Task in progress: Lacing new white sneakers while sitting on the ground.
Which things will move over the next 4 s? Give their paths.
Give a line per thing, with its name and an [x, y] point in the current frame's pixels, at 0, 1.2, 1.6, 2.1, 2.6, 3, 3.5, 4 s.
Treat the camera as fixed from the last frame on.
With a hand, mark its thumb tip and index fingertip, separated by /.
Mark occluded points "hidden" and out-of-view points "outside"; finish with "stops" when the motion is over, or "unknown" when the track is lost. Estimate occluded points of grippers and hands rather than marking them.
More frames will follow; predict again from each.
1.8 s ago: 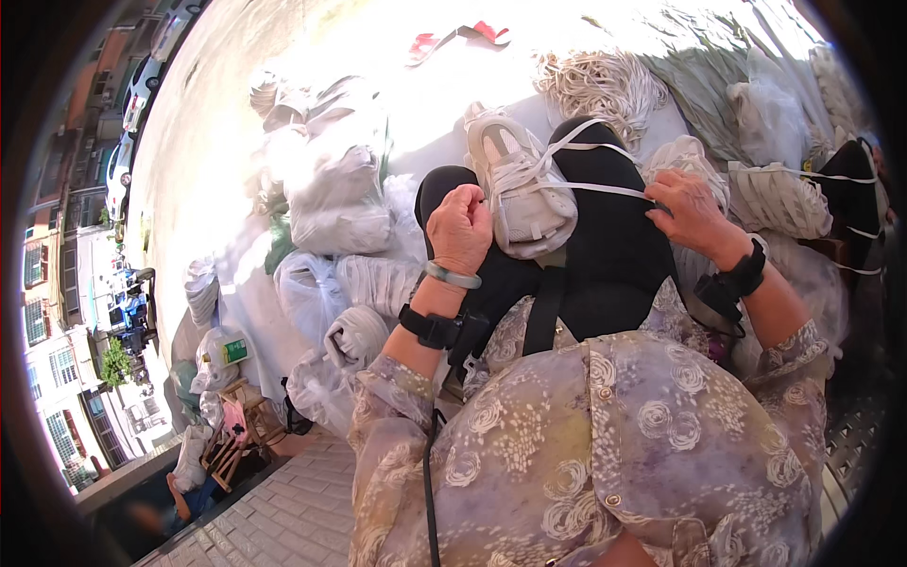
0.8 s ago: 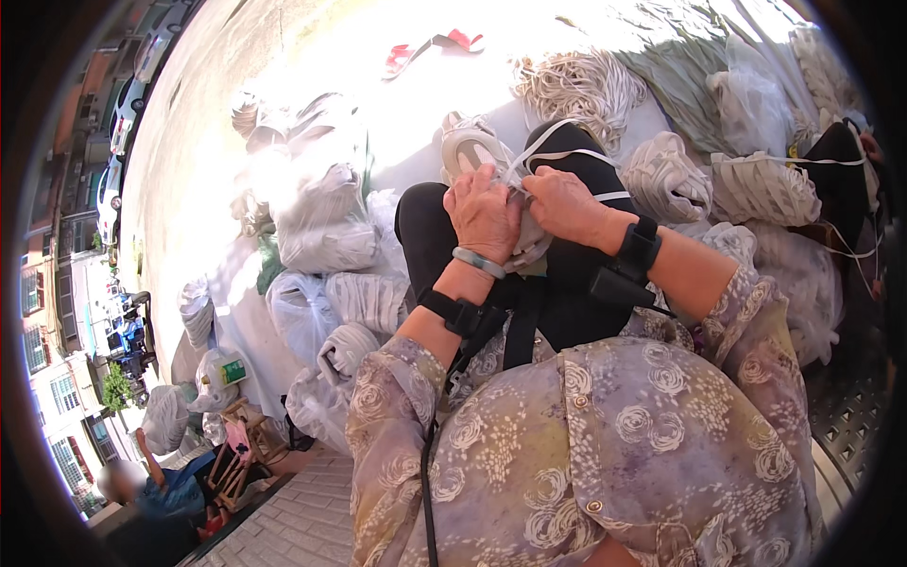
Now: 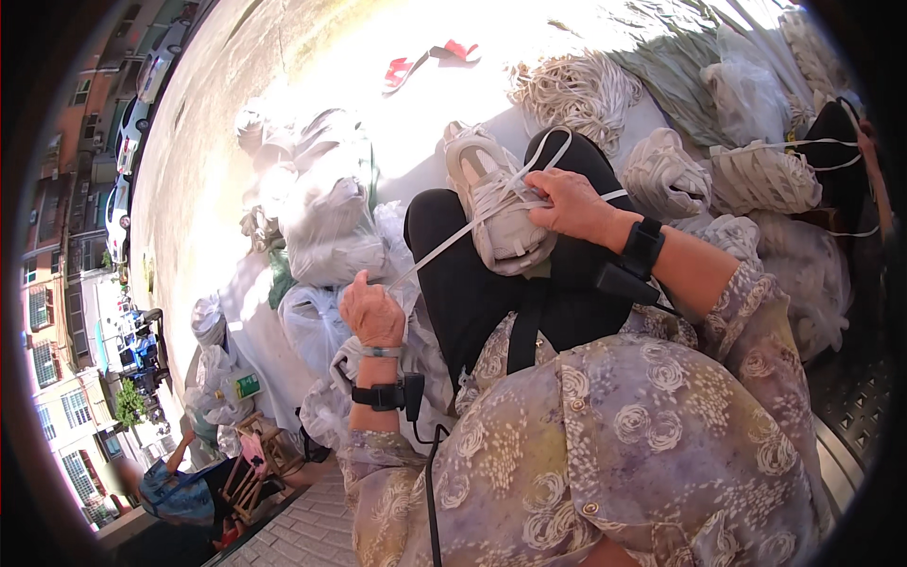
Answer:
white shoelace: [499, 203] [516, 193] [502, 198] [493, 210] [503, 208] [492, 209] [502, 197] [529, 185]
left hand: [385, 301]/[380, 296] [501, 213]/[496, 210] [491, 246]/[487, 236] [421, 287]/[421, 293] [380, 310]/[377, 305] [305, 320]/[294, 311] [387, 260]/[380, 252] [474, 232]/[471, 229]
right hand: [536, 214]/[530, 186] [543, 152]/[541, 164] [534, 158]/[536, 168] [558, 208]/[556, 197] [674, 164]/[677, 164] [617, 168]/[615, 161] [509, 81]/[476, 100] unknown

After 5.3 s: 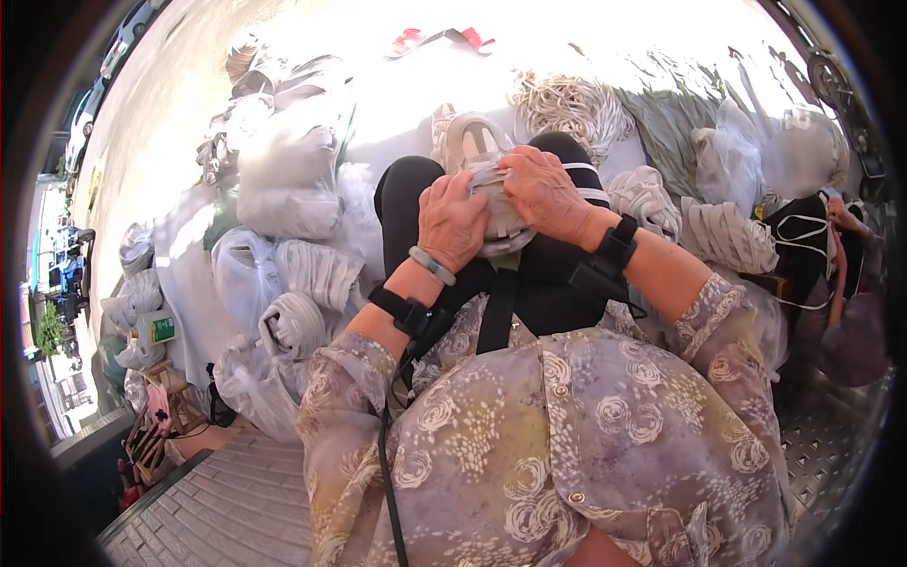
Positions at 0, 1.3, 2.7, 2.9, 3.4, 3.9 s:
left hand: [483, 212]/[483, 198] [483, 204]/[485, 199] [478, 203]/[484, 189] [479, 203]/[483, 190] [485, 198]/[484, 191] [452, 196]/[448, 194]
right hand: [514, 199]/[509, 193] [513, 196]/[507, 187] [508, 190]/[500, 178] [510, 191]/[503, 181] [504, 197]/[497, 190] [545, 168]/[543, 162]

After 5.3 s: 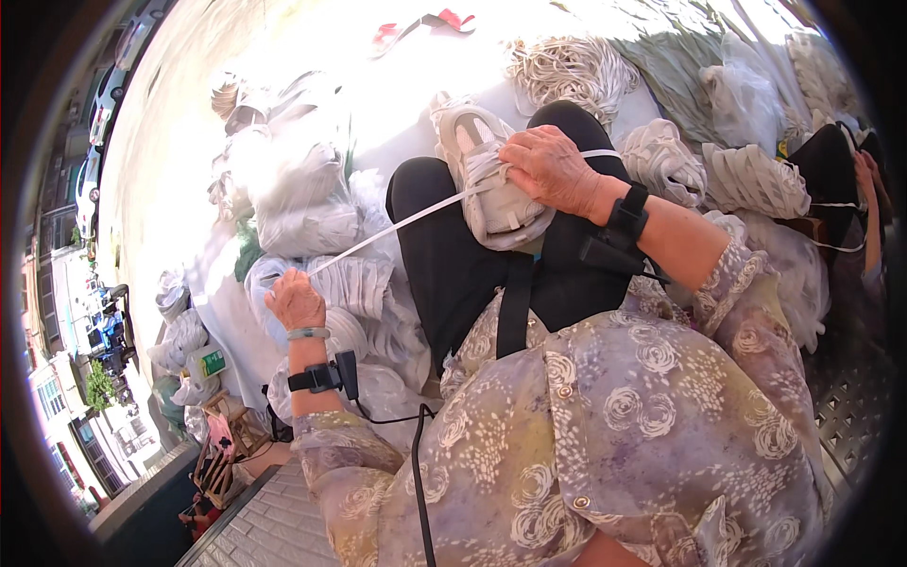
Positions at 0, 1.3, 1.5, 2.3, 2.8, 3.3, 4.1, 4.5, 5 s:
white shoelace: [479, 184] [493, 180] [494, 180] [492, 166] stops
left hand: [308, 281]/[307, 277] [243, 325]/[249, 329] [232, 320]/[241, 328] [506, 206]/[507, 190] [508, 204]/[508, 180] stops
right hand: [516, 170]/[506, 157] [773, 65]/[763, 48] [771, 47]/[765, 36] [523, 153]/[517, 152] [519, 143]/[521, 147] [518, 144]/[523, 151] [526, 163]/[527, 159] [520, 155]/[528, 161] [521, 155]/[526, 164]

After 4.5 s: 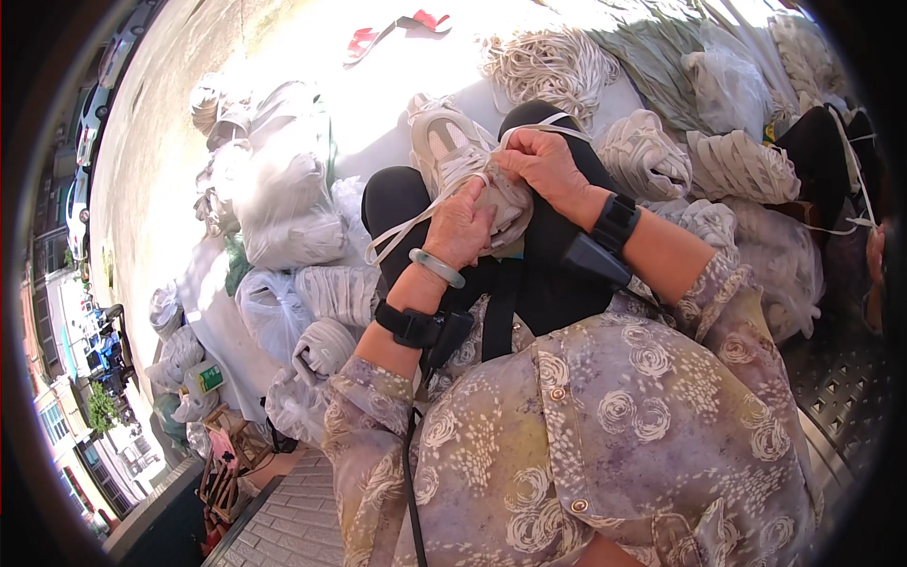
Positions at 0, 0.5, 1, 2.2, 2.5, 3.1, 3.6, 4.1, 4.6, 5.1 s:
left hand: [491, 209]/[491, 181] [491, 212]/[491, 183] [492, 213]/[492, 186] [430, 226]/[438, 228] [439, 222]/[445, 223] [439, 212]/[439, 210] [442, 215]/[445, 217] [441, 200]/[445, 205] [443, 194]/[448, 197] [452, 191]/[446, 198]
right hand: [497, 157]/[506, 163] [497, 157]/[504, 166] [498, 154]/[503, 167] [506, 159]/[517, 164] [504, 163]/[511, 161] [508, 162]/[512, 158] [489, 171]/[490, 164] [496, 215]/[497, 213] [491, 196]/[470, 190] [486, 191]/[476, 184]

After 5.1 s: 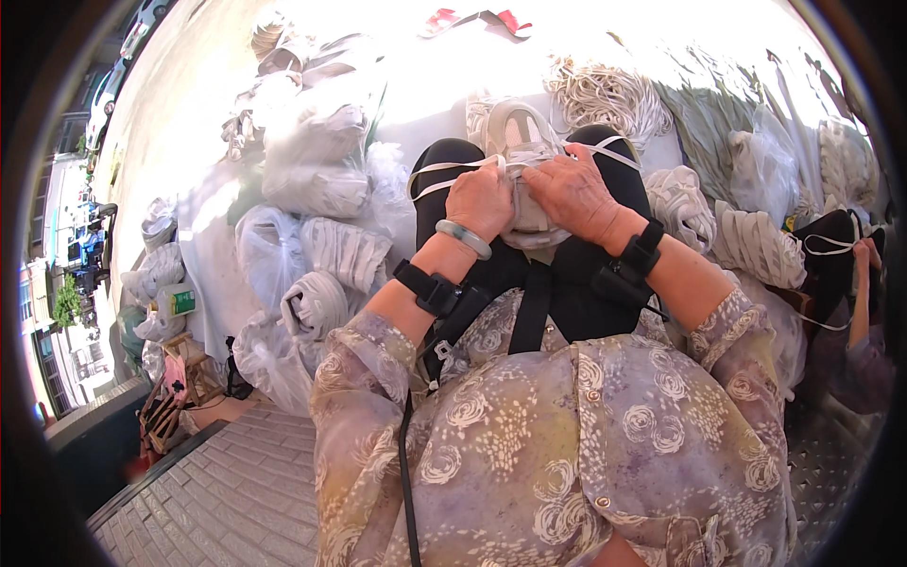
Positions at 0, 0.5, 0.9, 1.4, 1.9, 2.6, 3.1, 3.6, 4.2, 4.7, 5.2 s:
white shoelace: [523, 160] [520, 162] [519, 162] [525, 171] [538, 182] [536, 182] [537, 186] [550, 172] [546, 153] [549, 156] [532, 172]
left hand: [507, 181]/[497, 186] [520, 213]/[502, 191] [509, 206]/[504, 195] [509, 200]/[507, 185] [501, 201]/[496, 192] [483, 170]/[497, 177] [502, 203]/[497, 196] [523, 190]/[525, 176] [535, 191]/[530, 184] [539, 190]/[535, 182] [490, 202]/[487, 200]
right hand: [539, 191]/[533, 181] [537, 191]/[530, 183] [521, 192]/[525, 190] [549, 202]/[552, 207] [704, 243]/[710, 249] [601, 203]/[602, 192] [665, 233]/[664, 236] [569, 216]/[574, 185] [554, 206]/[552, 185] [564, 199]/[556, 190] [562, 203]/[564, 191]

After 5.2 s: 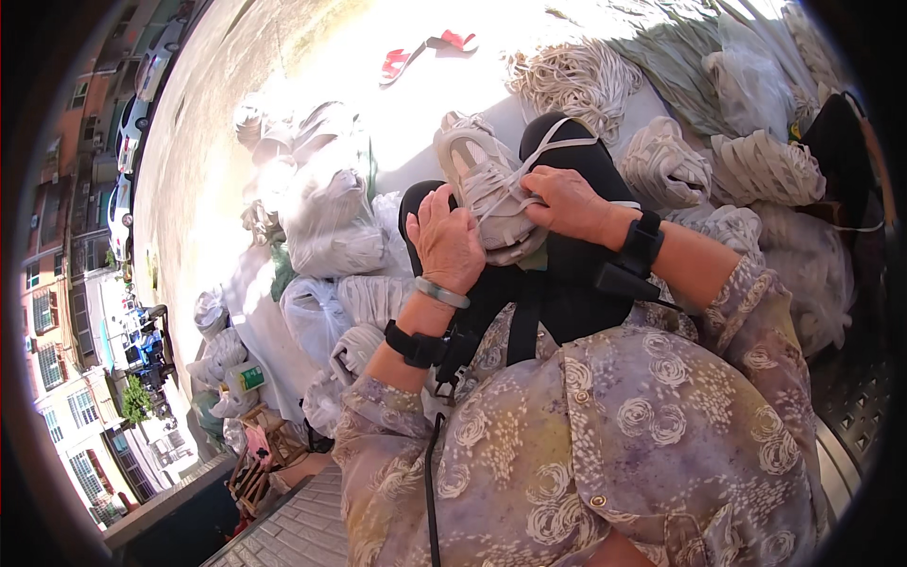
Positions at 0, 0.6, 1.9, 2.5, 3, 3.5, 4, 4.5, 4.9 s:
left hand: [469, 228]/[466, 227] [405, 303]/[397, 290] [438, 337]/[437, 336] [401, 326]/[401, 315] [350, 347]/[348, 342] [453, 280]/[460, 292] [445, 209]/[455, 217] [450, 210]/[457, 219] [462, 218]/[461, 222]
right hand: [534, 207]/[534, 193] [534, 211]/[537, 193] [645, 173]/[640, 167] [652, 144]/[648, 134] [749, 115]/[748, 106] [588, 217]/[594, 227] [529, 161]/[525, 164] [527, 163]/[533, 169] [529, 178]/[538, 179]

